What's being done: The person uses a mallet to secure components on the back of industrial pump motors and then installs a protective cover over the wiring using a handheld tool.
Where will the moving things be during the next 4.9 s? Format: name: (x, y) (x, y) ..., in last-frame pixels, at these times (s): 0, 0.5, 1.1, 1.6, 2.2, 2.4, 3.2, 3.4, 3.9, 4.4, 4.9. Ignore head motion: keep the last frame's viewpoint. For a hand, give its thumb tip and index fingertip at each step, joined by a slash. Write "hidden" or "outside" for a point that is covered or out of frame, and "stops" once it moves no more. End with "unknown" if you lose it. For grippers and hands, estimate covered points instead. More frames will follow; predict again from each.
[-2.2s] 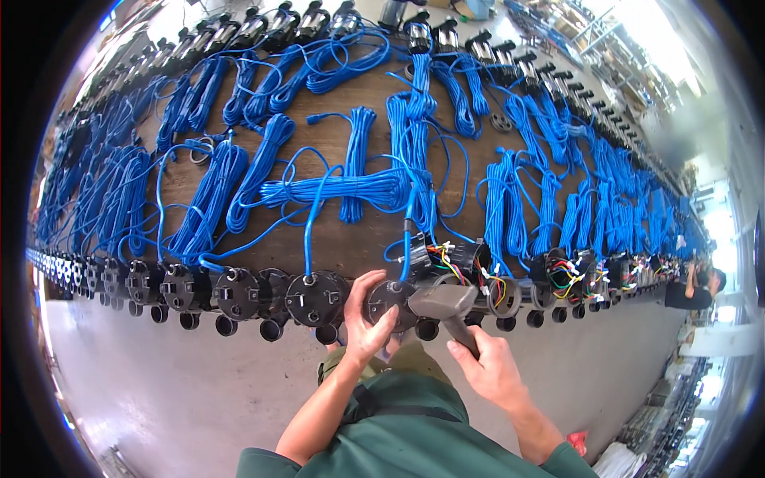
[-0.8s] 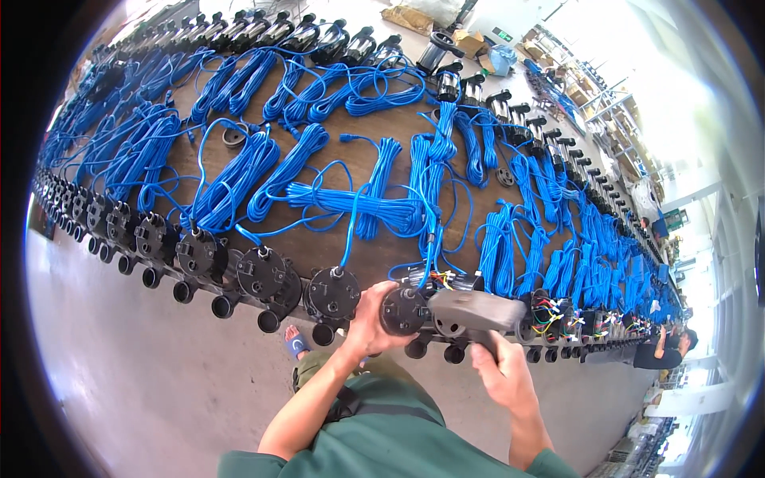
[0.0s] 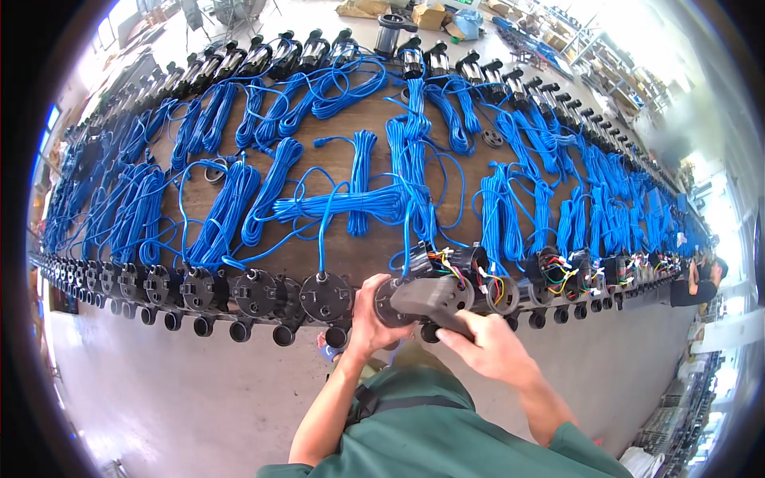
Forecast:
metal hammer with dark handle: (430, 299) (469, 307) (460, 353) (494, 363) (590, 297) (588, 290) (602, 292) stops
black pump cover with blue cable: (392, 302) (420, 286) (400, 295) stops
black pump cover with blue cable: (423, 259) (423, 259) (423, 259) (423, 259) (423, 259) (423, 259) (423, 259) (423, 259) (409, 261) (483, 248) (493, 254)
black pump cover with blue cable: (466, 262) (466, 262) (466, 262) (466, 262) (466, 262) (466, 262) (506, 249) (504, 251) (503, 254) (501, 257) (500, 260)
black pump cover with blue cable: (545, 268) (545, 268) (545, 268) (545, 268) (545, 268) (545, 268) (557, 246) (540, 240) (534, 260) stops
left hand: (412, 324)/(387, 278) (408, 329)/(369, 282) (400, 340)/(393, 328) (387, 368)/(376, 362) (445, 270)/(437, 261) (430, 248)/(410, 235) (490, 234)/(482, 227) (491, 241)/(480, 233) (405, 251)/(398, 255) (450, 250)/(449, 234) (489, 276)/(471, 283)
right hand: (442, 335)/(451, 333) (465, 340)/(469, 339) (453, 365)/(453, 360) (483, 367)/(485, 367) (590, 312)/(598, 317) (587, 307)/(592, 308) (552, 246)/(561, 252) (532, 229)/(545, 235) (482, 244)/(491, 241) (484, 223)/(465, 239) (476, 248)/(470, 240)

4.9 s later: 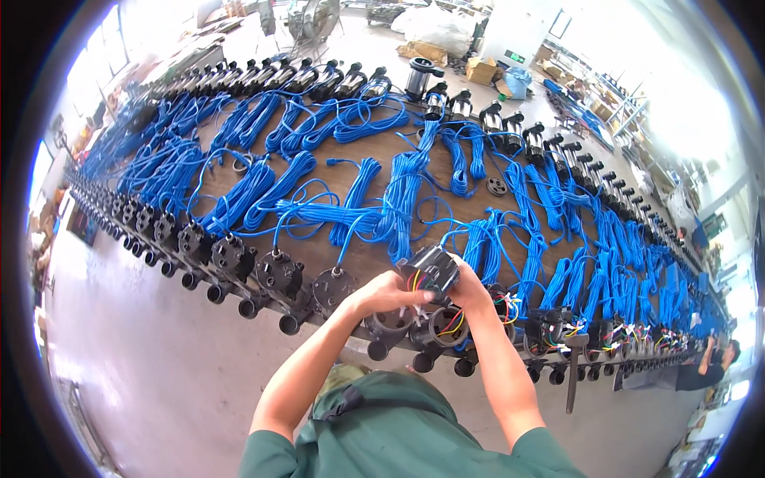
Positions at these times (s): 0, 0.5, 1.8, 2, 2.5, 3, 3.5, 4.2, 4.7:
metal hammer with dark handle: (576, 348) (576, 348) (576, 348) (576, 348) (576, 348) (576, 348) (594, 361) (453, 321) (439, 304)
black pump cover with blue cable: (432, 272) (421, 289) (398, 301) (392, 301) (390, 302) (401, 300) (400, 299) (398, 302) (393, 305)
left hand: (430, 299)/(417, 305) (411, 314)/(402, 299) (401, 324)/(396, 306) (391, 339)/(380, 307) (392, 310)/(380, 281) (399, 307)/(395, 287) (398, 313)/(395, 289) (399, 317)/(396, 290) (415, 341)/(397, 285)
right hand: (426, 270)/(421, 261) (437, 268)/(433, 274) (429, 277)/(429, 277) (424, 278)/(426, 277) (399, 292)/(402, 286) (576, 383)/(598, 374) (575, 374)/(565, 388) (442, 345)/(452, 344) (423, 331)/(425, 312)

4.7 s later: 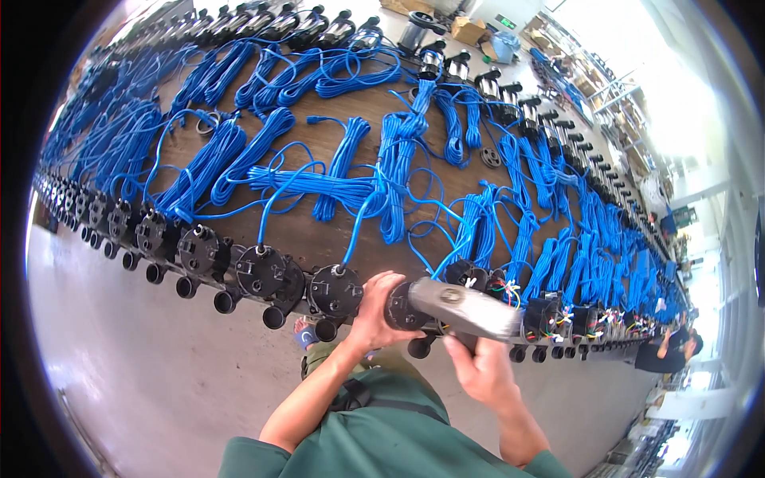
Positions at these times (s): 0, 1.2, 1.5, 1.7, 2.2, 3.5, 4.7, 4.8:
metal hammer with dark handle: (464, 312) (424, 308) (453, 310) (444, 316) (401, 309) (445, 340) (405, 394) (405, 366)
black pump cover with blue cable: (405, 306) (404, 305) (399, 305) (397, 304) (395, 306) (367, 333) (371, 328) (370, 324)
left hand: (420, 334)/(403, 276) (418, 331)/(402, 280) (416, 329)/(396, 280) (414, 328)/(394, 278) (410, 326)/(392, 280) (373, 346)/(368, 327) (387, 345)/(375, 328) (380, 349)/(369, 334)
right hand: (446, 341)/(448, 320) (422, 334)/(434, 326) (451, 341)/(451, 336) (443, 337)/(455, 336) (406, 343)/(422, 343) (430, 367)/(435, 378) (416, 388)/(422, 382) (421, 374)/(426, 371)

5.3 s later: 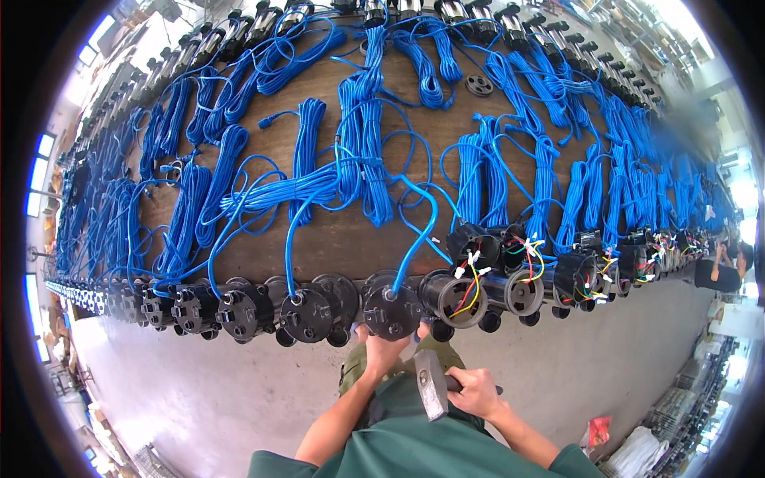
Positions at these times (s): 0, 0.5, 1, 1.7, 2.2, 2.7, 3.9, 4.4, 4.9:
metal hammer with dark handle: (433, 384) (451, 372) (455, 359) (404, 342) (582, 321) (605, 283) (609, 338) stops
black pump cover with blue cable: (473, 245) (473, 245) (473, 245) (473, 245) (473, 245) (443, 246) (497, 258) (480, 272) (484, 266)
left hand: (410, 334)/(397, 318) (406, 335)/(393, 316) (396, 354)/(379, 341) (418, 321)/(370, 285) (411, 335)/(368, 323) (451, 236)/(433, 231) (485, 300)/(474, 283) (471, 307)/(450, 282) (475, 304)/(443, 273)
right hand: (442, 388)/(449, 381) (457, 381)/(458, 372) (454, 377)/(461, 367) (414, 367)/(429, 349) (564, 338)/(569, 330) (593, 297)/(604, 294) (490, 224)/(482, 251) (476, 234)/(475, 248) (481, 219)/(479, 236)

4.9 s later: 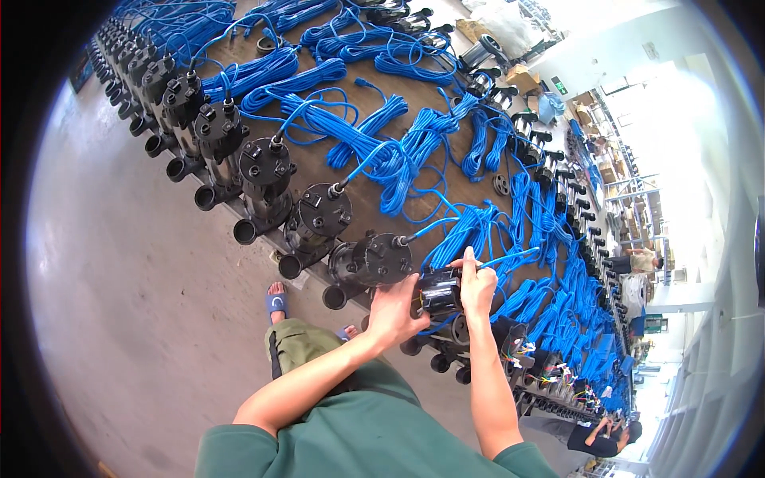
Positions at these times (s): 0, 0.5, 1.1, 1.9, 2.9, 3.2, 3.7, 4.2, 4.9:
metal hammer with dark handle: (526, 400) (526, 400) (526, 400) (526, 400) (505, 371) (501, 329) (484, 314) (473, 291) (489, 312)
black pump cover with blue cable: (440, 293) (440, 296) (429, 304) (421, 293) (408, 305) (413, 305) (423, 304) (420, 304) (417, 301)
left hand: (423, 313)/(415, 274) (423, 321)/(414, 275) (411, 330)/(408, 273) (435, 304)/(434, 265) (426, 308)/(423, 279) (430, 309)/(426, 278) (438, 316)/(430, 272) (426, 328)/(429, 278) (424, 327)/(426, 275)
right hand: (469, 251)/(455, 266) (474, 257)/(458, 271) (451, 265)/(447, 274) (461, 278)/(446, 263) (463, 387)/(466, 385) (463, 346)/(469, 349) (463, 340)/(465, 340) (455, 320)/(455, 321) (468, 337)/(469, 341)

